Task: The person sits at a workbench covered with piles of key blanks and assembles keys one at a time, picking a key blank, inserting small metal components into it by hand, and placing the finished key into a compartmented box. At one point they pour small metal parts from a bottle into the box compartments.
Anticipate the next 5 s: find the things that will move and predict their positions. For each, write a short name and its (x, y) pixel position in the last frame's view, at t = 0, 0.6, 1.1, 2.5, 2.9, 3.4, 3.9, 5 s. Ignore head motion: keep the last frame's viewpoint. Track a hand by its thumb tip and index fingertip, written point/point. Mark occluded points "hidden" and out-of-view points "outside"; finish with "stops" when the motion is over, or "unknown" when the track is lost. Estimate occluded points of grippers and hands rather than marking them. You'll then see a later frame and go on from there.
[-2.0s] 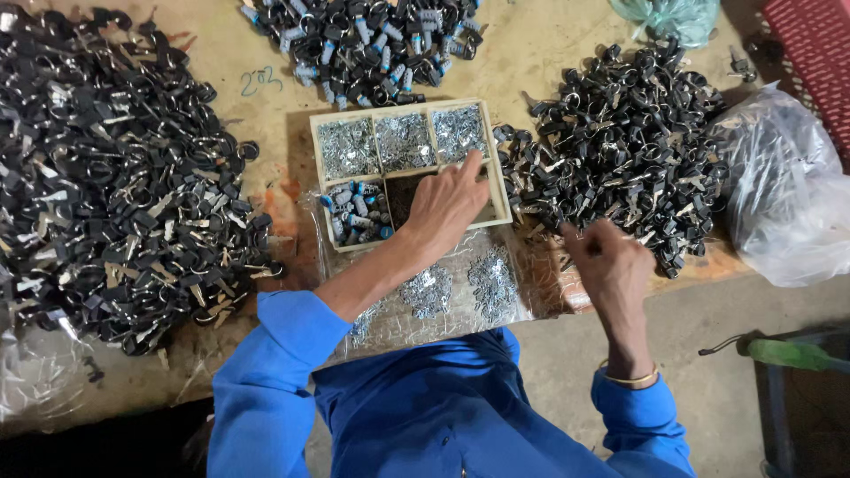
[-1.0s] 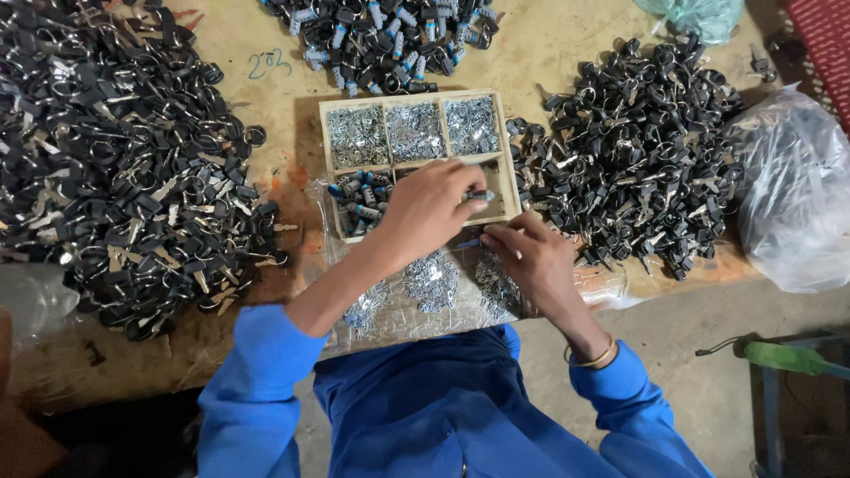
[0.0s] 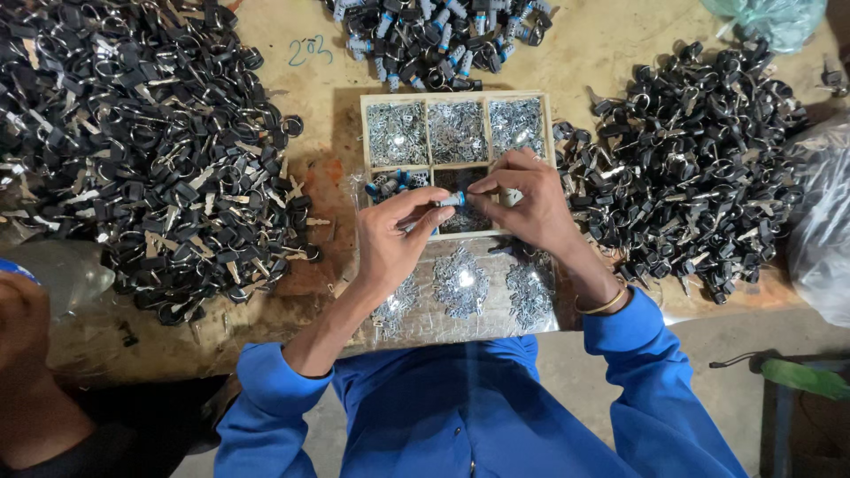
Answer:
right hand: (476, 200)/(474, 188) (474, 197)/(477, 189) (467, 210)/(460, 202) (473, 208)/(470, 195) (475, 204)/(476, 195) (469, 212)/(463, 202) (467, 212)/(460, 201) (485, 199)/(480, 185)

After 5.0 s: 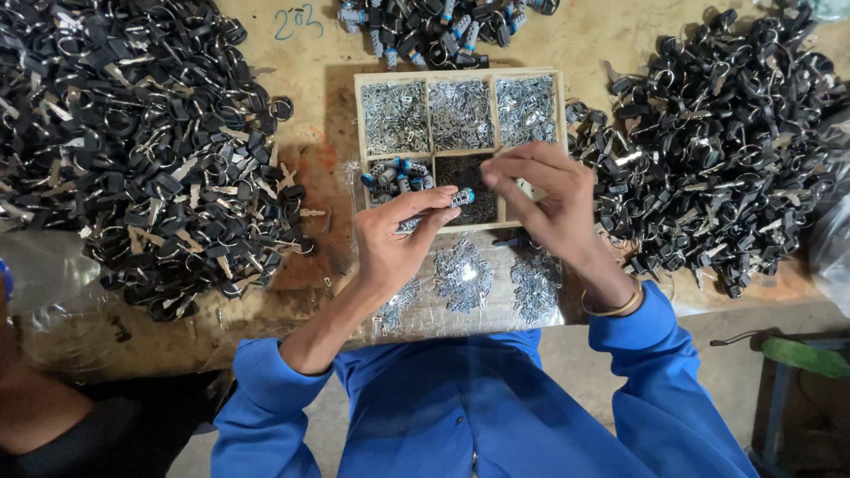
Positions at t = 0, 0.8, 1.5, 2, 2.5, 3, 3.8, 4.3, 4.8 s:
right hand: (489, 185)/(484, 170) (487, 228)/(471, 194) (476, 189)/(477, 180) (478, 190)/(478, 177) (485, 194)/(480, 179) (482, 192)/(476, 178) (476, 204)/(466, 190) (474, 195)/(472, 183) (478, 193)/(475, 182)

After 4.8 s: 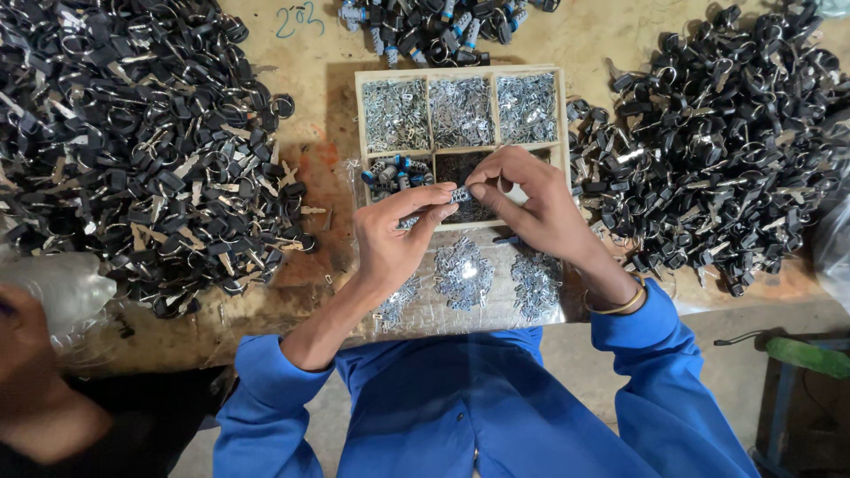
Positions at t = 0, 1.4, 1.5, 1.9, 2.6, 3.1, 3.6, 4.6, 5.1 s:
grey lock cylinder with blue cap: (460, 194) (455, 190) (455, 189) (445, 207) (455, 325) (456, 327) (461, 326) (447, 324) (452, 322)
left hand: (448, 204)/(447, 189) (445, 202)/(442, 189) (444, 201)/(441, 189) (436, 222)/(426, 208) (449, 339)/(443, 325) (453, 338)/(447, 323) (453, 340)/(451, 328) (446, 338)/(437, 322) (443, 337)/(439, 322)
right hand: (478, 191)/(476, 180) (530, 236)/(530, 223) (534, 247)/(534, 234) (491, 304)/(512, 292) (490, 336)/(491, 329) (477, 332)/(480, 322) (476, 347)/(474, 331) (482, 342)/(473, 329) (464, 336)/(475, 307)

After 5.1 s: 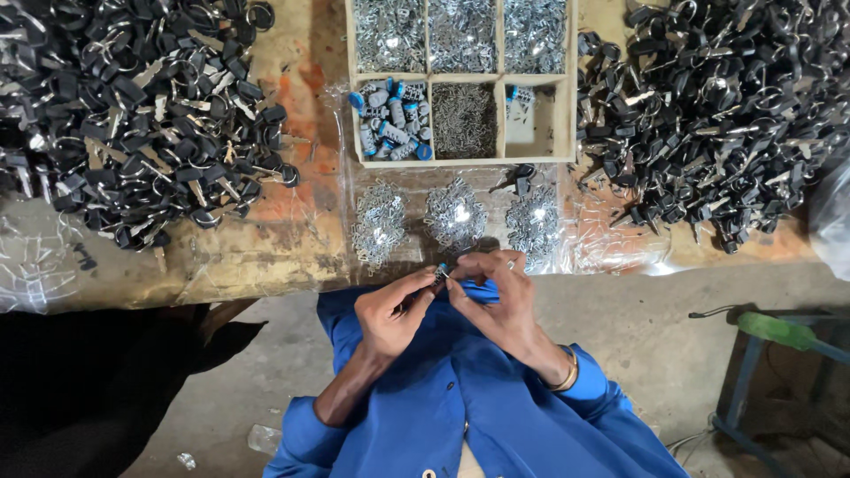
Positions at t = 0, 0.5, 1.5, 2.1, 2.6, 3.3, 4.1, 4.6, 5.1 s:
grey lock cylinder with blue cap: (440, 274) (415, 272) (438, 269) (441, 270) (406, 268) (426, 270) (399, 270) (416, 269) (417, 264)
left hand: (430, 288)/(426, 273) (413, 287)/(403, 274) (439, 285)/(428, 268) (435, 285)/(428, 271) (406, 284)/(396, 270) (424, 285)/(415, 268) (398, 283)/(386, 271) (414, 282)/(404, 270) (410, 283)/(403, 269)
right hand: (451, 286)/(465, 257) (434, 276)/(428, 259) (455, 274)/(454, 262) (451, 282)/(454, 272) (428, 286)/(431, 254) (441, 280)/(442, 269) (417, 287)/(423, 253) (435, 279)/(432, 269) (424, 282)/(423, 271)

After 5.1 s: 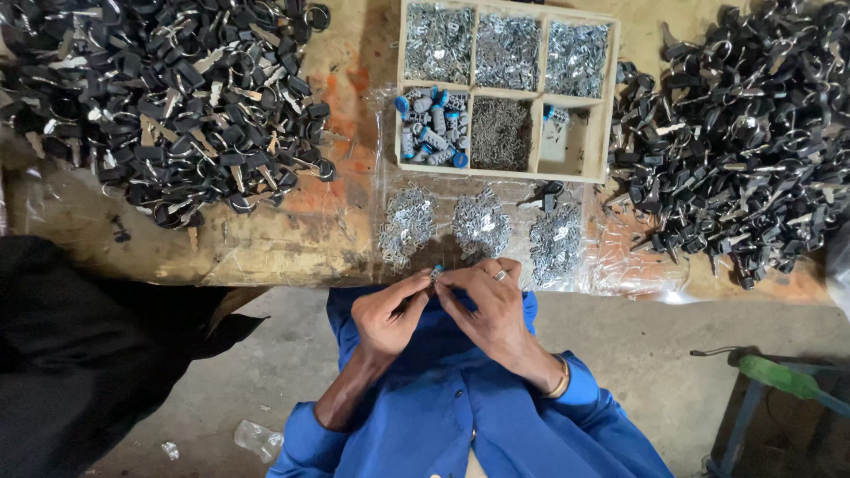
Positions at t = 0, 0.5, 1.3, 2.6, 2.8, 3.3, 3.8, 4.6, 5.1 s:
grey lock cylinder with blue cap: (436, 272) (420, 274) (434, 285) (440, 276) (450, 282) (451, 299) (452, 295) (453, 289) hidden
black-headed key on ring: (546, 194) (546, 194) (546, 194) (546, 194) (546, 194) (546, 194) (571, 202) (480, 290) hidden
left hand: (426, 290)/(421, 275) (418, 289)/(407, 274) (433, 293)/(424, 281) (429, 293)/(429, 280) (437, 298)/(439, 289) (457, 307)/(456, 290) (453, 298)/(454, 284) (450, 291)/(447, 279) (468, 281)/(454, 264)
right hand: (442, 290)/(443, 279) (443, 275)/(451, 244) (443, 295)/(438, 280) (444, 292)/(454, 276) (451, 302)/(457, 268) (518, 240)/(516, 218) (581, 220)/(598, 210) (467, 294)/(473, 282) (806, 30)/(810, 2)

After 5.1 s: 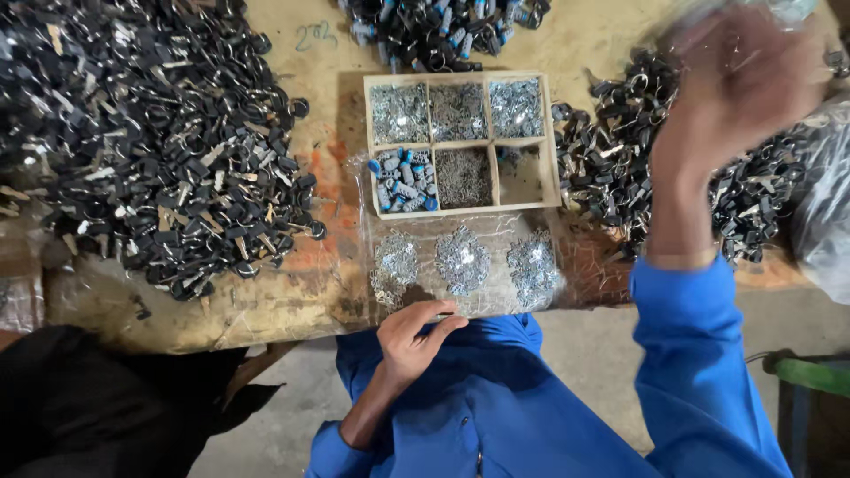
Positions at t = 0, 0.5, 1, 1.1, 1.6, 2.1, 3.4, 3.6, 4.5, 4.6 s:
grey lock cylinder with blue cap: (507, 154) (507, 154) (507, 154) (507, 154) (492, 156) (478, 158) (447, 181) (446, 180) (453, 188) (452, 188)
black-headed key on ring: hidden hidden (626, 184) (599, 211) (506, 215) (518, 216) (508, 230) stops
left hand: (462, 318)/(446, 304) (455, 323)/(443, 305) (453, 258)/(453, 244) (460, 231)/(460, 216) (510, 162)/(513, 156) (497, 168)/(493, 149) (442, 194)/(441, 176) (443, 198)/(440, 178) (447, 206)/(445, 186) (448, 205)/(445, 185)
right hand: (692, 65)/(685, 46) (578, 184)/(582, 158) (613, 192)/(627, 203) (593, 208)/(603, 213) (508, 227)/(523, 216) (514, 232)/(503, 211) (475, 184)/(473, 174) (475, 177)/(476, 167) (473, 191)/(468, 173) (471, 196)/(470, 180)

